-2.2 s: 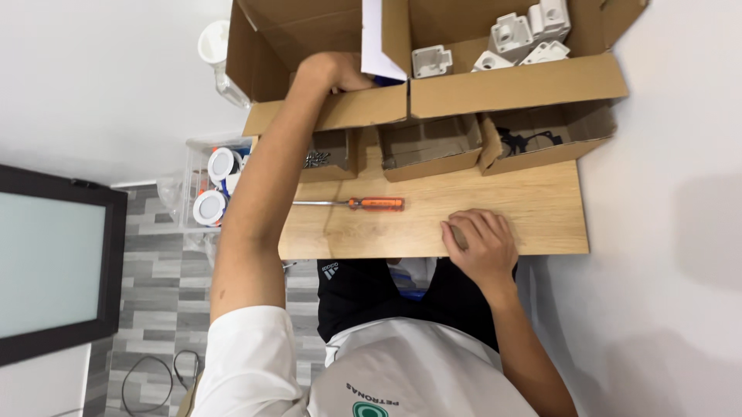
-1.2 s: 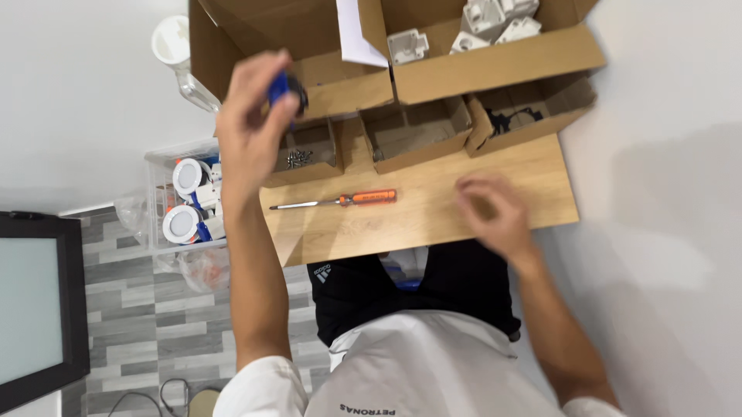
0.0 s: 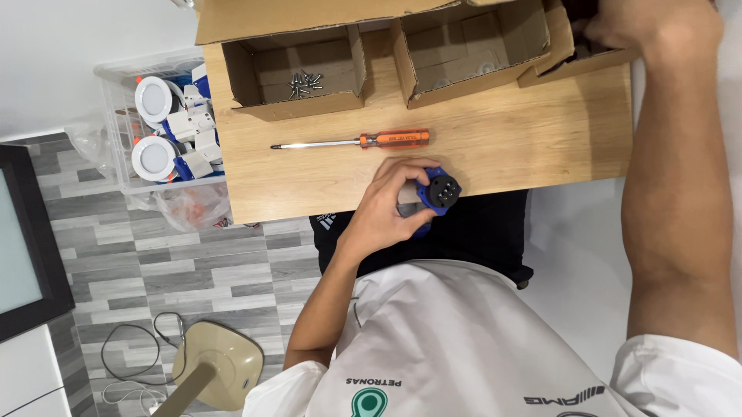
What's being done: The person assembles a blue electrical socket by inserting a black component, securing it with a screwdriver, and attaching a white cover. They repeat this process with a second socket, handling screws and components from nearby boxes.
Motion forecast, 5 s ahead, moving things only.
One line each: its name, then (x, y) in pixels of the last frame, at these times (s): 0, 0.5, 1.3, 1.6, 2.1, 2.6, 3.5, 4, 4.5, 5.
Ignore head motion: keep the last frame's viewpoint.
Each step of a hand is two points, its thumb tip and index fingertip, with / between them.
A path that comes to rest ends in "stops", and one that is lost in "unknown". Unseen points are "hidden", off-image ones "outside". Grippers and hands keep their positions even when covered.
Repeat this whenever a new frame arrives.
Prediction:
blue socket with black terminal core: (438, 191) (433, 184) (430, 175) (429, 175) (432, 178) (429, 178) (429, 180) (427, 183) (427, 184) (429, 191)
left hand: (437, 211)/(426, 187) (411, 207)/(432, 171) (422, 194)/(431, 198) (425, 190)/(432, 191) (421, 191)/(427, 190) (417, 192)/(422, 188) (419, 196)/(423, 196) (420, 199)/(421, 201) (428, 203)/(411, 197) (428, 203)/(413, 198)

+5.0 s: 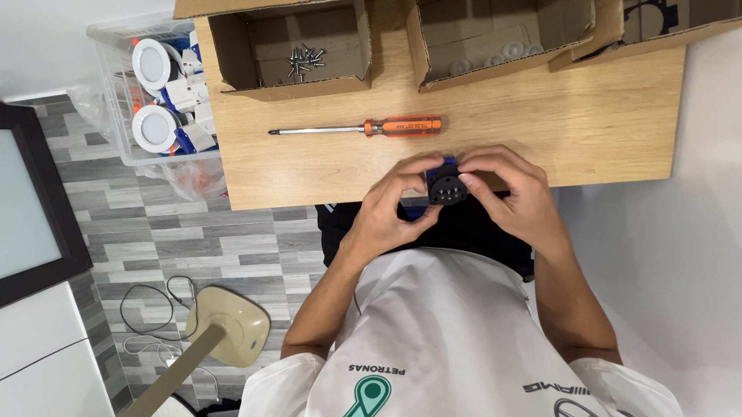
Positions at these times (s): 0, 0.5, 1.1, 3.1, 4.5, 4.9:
blue socket with black terminal core: (445, 184) (447, 193) (450, 199) (362, 189) (443, 187) (441, 185)
black rubber gasket: (446, 185) (451, 196) (452, 201) (362, 189) hidden hidden
left hand: (443, 197)/(427, 193) (443, 207)/(436, 173) (431, 199)/(438, 178) (359, 210)/(352, 173) (446, 209)/(446, 172) (447, 210)/(445, 171)
right hand: (463, 175)/(457, 168) (466, 185)/(467, 176) (472, 188)/(473, 174) unknown

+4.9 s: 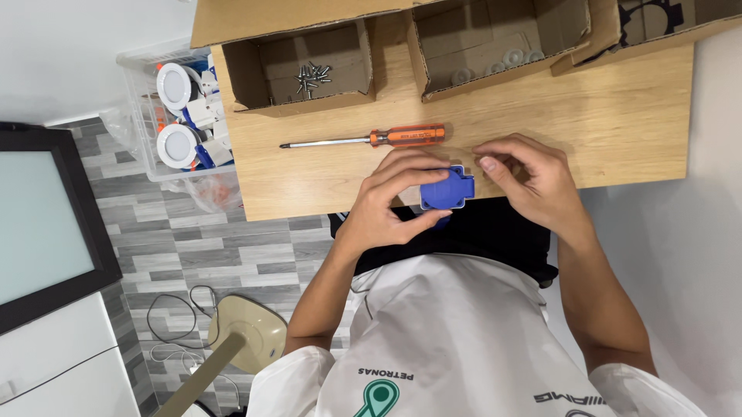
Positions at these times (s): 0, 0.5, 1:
right hand: (484, 158)/(474, 152) (474, 204)/(452, 154) (461, 75)/(449, 53)

